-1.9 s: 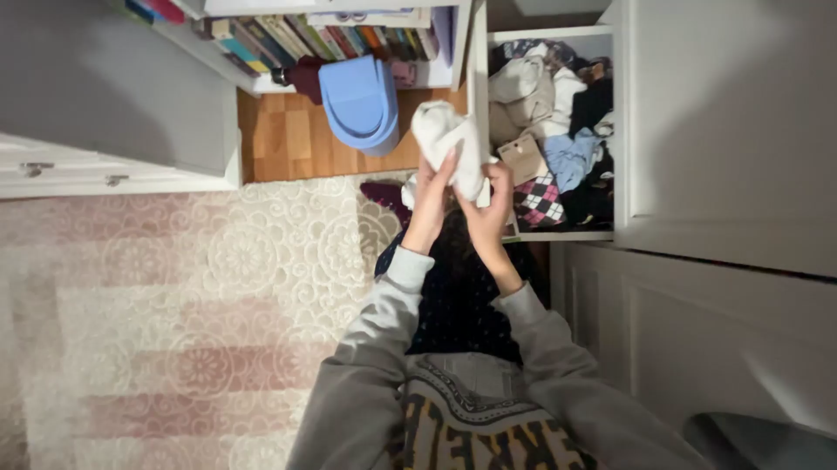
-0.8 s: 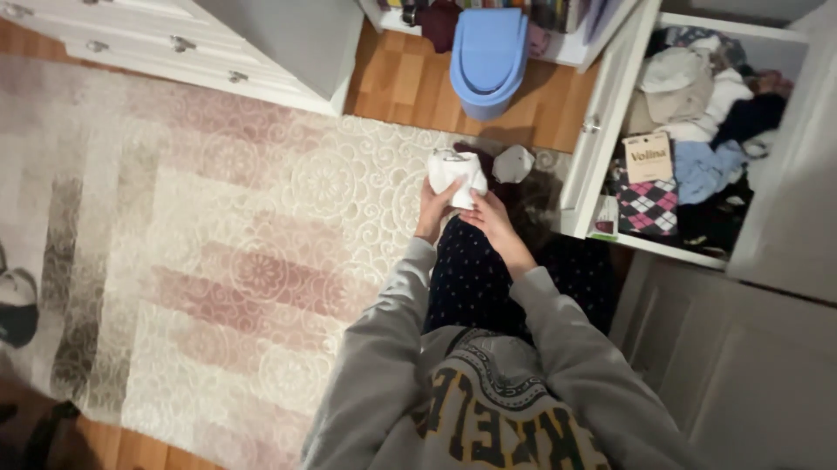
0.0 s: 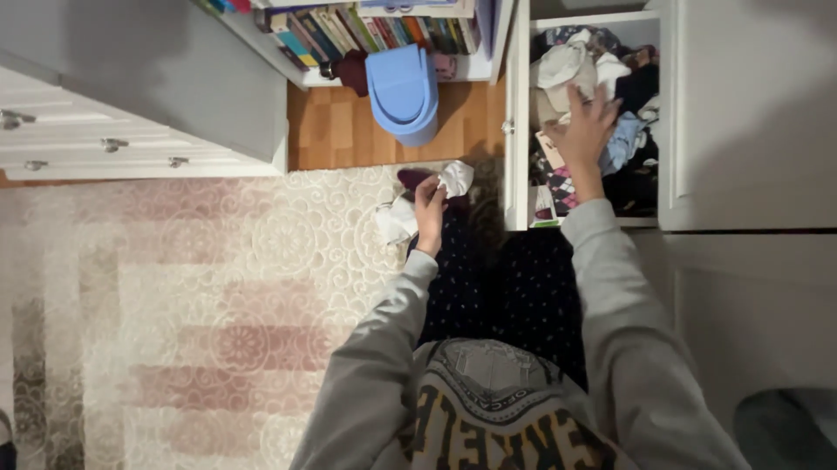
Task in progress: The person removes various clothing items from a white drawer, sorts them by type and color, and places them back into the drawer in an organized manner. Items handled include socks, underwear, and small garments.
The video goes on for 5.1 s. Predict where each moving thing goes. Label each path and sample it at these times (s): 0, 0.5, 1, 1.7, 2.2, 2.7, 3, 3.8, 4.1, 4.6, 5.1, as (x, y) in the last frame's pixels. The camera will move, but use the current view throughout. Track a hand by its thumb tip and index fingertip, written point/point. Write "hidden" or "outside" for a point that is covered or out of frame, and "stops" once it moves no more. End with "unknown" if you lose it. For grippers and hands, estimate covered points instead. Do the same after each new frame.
light beige folded socks: (568, 91) (573, 85) (468, 143) (416, 203) (406, 187) hidden hidden hidden hidden hidden hidden
off-white rolled socks: (560, 64) (560, 64) (560, 64) (547, 71) (454, 143) (400, 205) (399, 211) stops
white socks with dark pattern: hidden hidden (571, 27) (571, 27) (571, 27) (571, 27) (566, 53) (412, 185) (381, 223) (369, 227) (369, 227)
left hand: (441, 190)/(437, 179) (457, 166)/(452, 153) (465, 142)/(451, 136) (413, 197)/(398, 199) (436, 157)/(433, 154) (393, 202)/(387, 207) (393, 209)/(365, 214) (408, 194)/(400, 195) (381, 235)/(369, 238) (404, 233)/(378, 218) (482, 197)/(474, 179)
right hand: (544, 123)/(568, 82) (567, 104)/(573, 94) (482, 172)/(487, 165) (541, 82)/(572, 71) (457, 146)/(488, 121) (551, 73)/(558, 54) (564, 74)/(594, 41) (423, 187)/(442, 163) (407, 231)/(406, 218) (519, 167)/(524, 155) (545, 173)/(561, 169)

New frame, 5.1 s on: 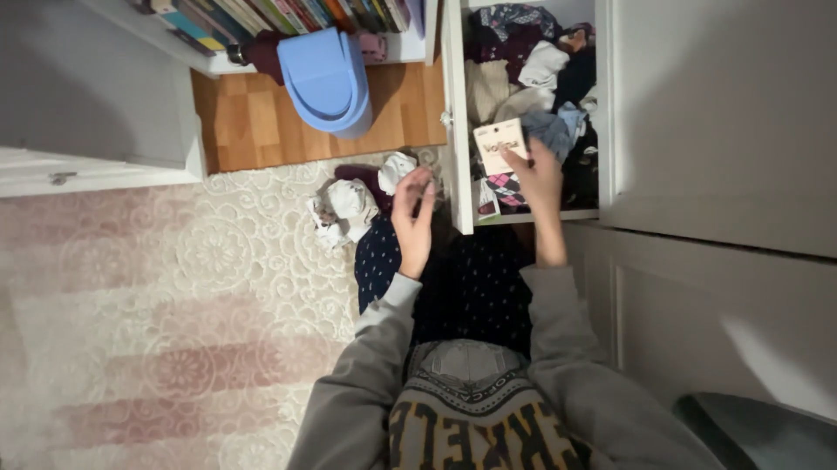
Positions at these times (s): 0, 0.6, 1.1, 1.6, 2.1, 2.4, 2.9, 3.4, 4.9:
pink argyle socks with Volina label: (505, 170) (359, 221) (346, 213) (339, 219) stops
striped lemon-print sock: hidden (482, 154) (482, 154) (492, 159) (441, 175) (395, 193) (398, 210) (414, 189) (392, 193)
left hand: (434, 187)/(424, 168) (354, 232)/(334, 225) (339, 231)/(320, 221) (417, 191)/(413, 177) (435, 187)/(426, 167) (396, 191)/(378, 198) (406, 220)/(386, 196) (392, 198)/(402, 208) (357, 208)/(338, 201)
right hand: (496, 154)/(511, 148) (376, 206)/(389, 192) (390, 200)/(386, 193) (487, 162)/(491, 155) (465, 171)/(469, 163) (408, 222)/(416, 214) (417, 213)/(419, 190) (427, 170)/(415, 175) (474, 207)/(488, 183)

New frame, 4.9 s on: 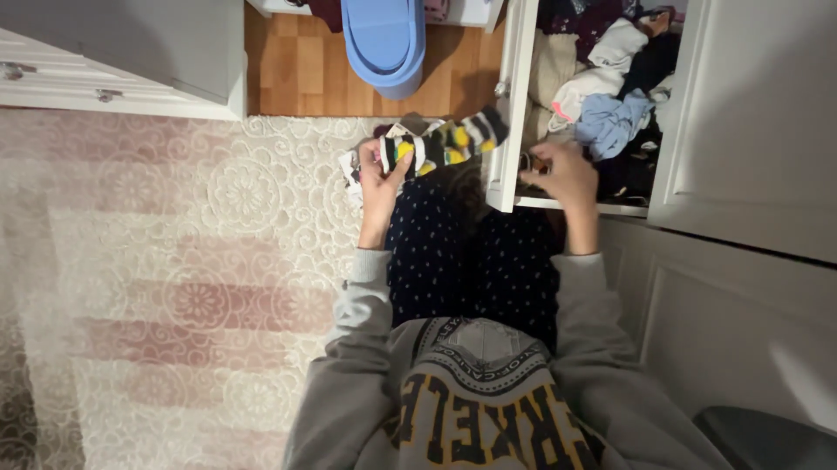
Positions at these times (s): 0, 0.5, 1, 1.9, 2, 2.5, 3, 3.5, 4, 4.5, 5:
striped lemon-print sock: (442, 145) (431, 156) (424, 161) (397, 176) (388, 160) (418, 168) (458, 133) (470, 130) (496, 126) (465, 174) (464, 194)
striped lemon-print sock: (534, 167) (538, 140) (433, 168) (406, 179) (397, 161) (424, 172) (463, 135) (472, 136) (497, 130) (466, 176) (466, 195)
left hand: (404, 153)/(385, 143) (446, 170)/(442, 143) (431, 173)/(422, 154) (411, 171)/(393, 172) (385, 166)/(380, 165) (424, 185)/(414, 164) (395, 166)/(382, 152) (423, 129)/(417, 131) (467, 154)/(460, 159) (430, 116)/(438, 131) (449, 171)/(453, 160)
right hand: (517, 177)/(535, 154) (543, 148)/(559, 126) (444, 181)/(458, 138) (415, 188)/(427, 149) (414, 190)/(438, 98) (443, 132)/(455, 102) (540, 77)/(553, 69) (525, 95)/(558, 77) (507, 125)/(521, 108) (479, 189)/(477, 160) (496, 159)/(489, 157)

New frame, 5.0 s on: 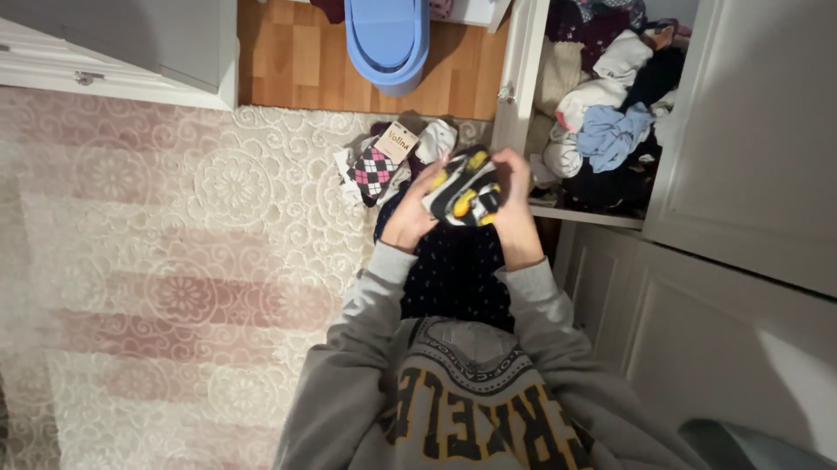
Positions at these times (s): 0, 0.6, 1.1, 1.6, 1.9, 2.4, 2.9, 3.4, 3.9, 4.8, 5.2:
striped lemon-print sock: (464, 188) (463, 195) (401, 148) (407, 135) stops
striped lemon-print sock: (466, 189) (465, 196) (402, 150) (408, 136) stops
white socks with pink accent: (588, 101) (588, 101) (588, 101) (584, 89) (585, 93) (528, 164) (350, 104) (374, 119) (370, 122) (364, 127) (364, 127)
white bundled ankle socks: (623, 57) (623, 57) (623, 57) (623, 57) (623, 57) (623, 57) (631, 53) (420, 112) (453, 75) stops
cream ribbed wool sock: (560, 73) (560, 73) (560, 73) (560, 73) (560, 73) (560, 73) (560, 73) (560, 73) (560, 73) (556, 62) (400, 112)
left hand: (448, 165)/(452, 155) (429, 152)/(443, 153) (373, 113)/(374, 116) (401, 103)/(395, 100) (475, 116)/(477, 103) (525, 145)/(530, 134) (362, 119)/(327, 93) (389, 133)/(375, 114) (408, 127)/(388, 108) (551, 138)/(556, 104) (353, 112)/(390, 88)
right hand: (495, 155)/(488, 153) (479, 165)/(470, 159) (476, 173)/(471, 166) (551, 111)/(577, 87) (579, 103)/(591, 96) (575, 114)/(563, 113) (612, 85)/(642, 50) (419, 133)/(420, 113) (427, 146)/(433, 149) (575, 127)/outside (537, 101)/(563, 51)

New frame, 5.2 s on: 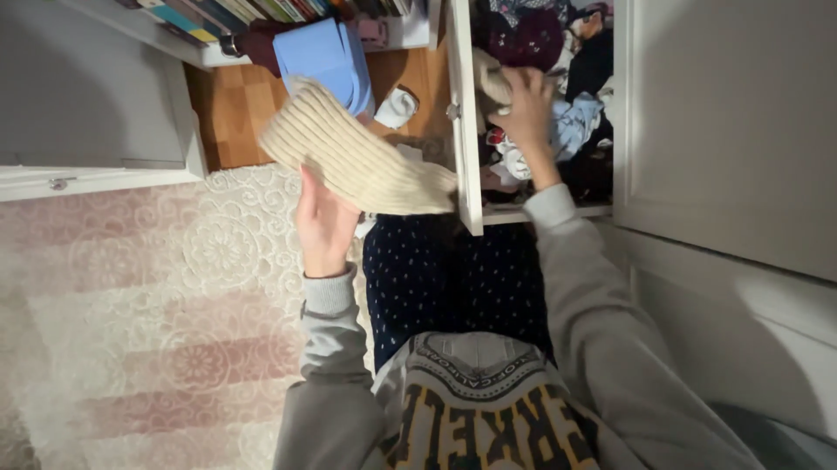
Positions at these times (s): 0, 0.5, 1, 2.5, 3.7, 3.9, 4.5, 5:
cream ribbed wool sock: (351, 159) (379, 147) (446, 151) (392, 107) (437, 119) (409, 141) (282, 240) (285, 246)
cream ribbed wool sock: (493, 81) (512, 74) (461, 141) (398, 101) (441, 115) (413, 136) (284, 238) (285, 243)
left hand: (303, 170)/(332, 141) (358, 164)/(370, 139) (376, 162)/(424, 139) (383, 110)/(392, 88) (428, 180)/(408, 138) (389, 193)/(383, 175) (270, 279)/(265, 280) (282, 279)/(256, 286)
right hand: (492, 116)/(503, 67) (496, 85)/(522, 36) (457, 211)/(442, 89) (446, 156)/(447, 127) (425, 119)/(435, 82) (417, 128)/(408, 115) (276, 226)/(283, 215) (287, 243)/(284, 235)

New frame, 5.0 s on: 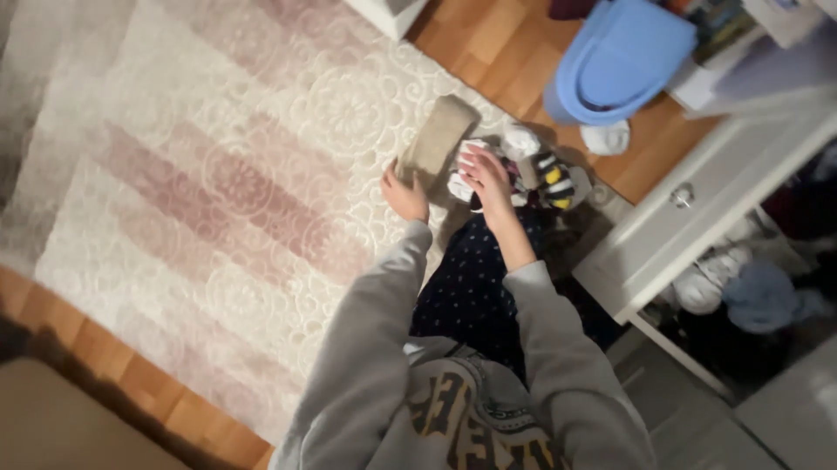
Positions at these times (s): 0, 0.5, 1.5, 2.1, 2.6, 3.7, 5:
cream ribbed wool sock: (437, 144) (470, 129) stops
cream ribbed wool sock: (438, 141) (472, 128) stops
burgundy socks with colorful pattern: (818, 190) (818, 190) outside (714, 247) (698, 247) (688, 252) (654, 253)
left hand: (418, 171)/(395, 158) (692, 213)/(709, 198) (816, 267)/(818, 260) (799, 262)/(764, 226) (739, 233)/(738, 229) (726, 227)/(722, 227) (678, 229)/(683, 230)
right hand: (475, 158)/(471, 146) (727, 246)/(717, 231) outside outside (818, 185)/outside outside/(808, 231) outside

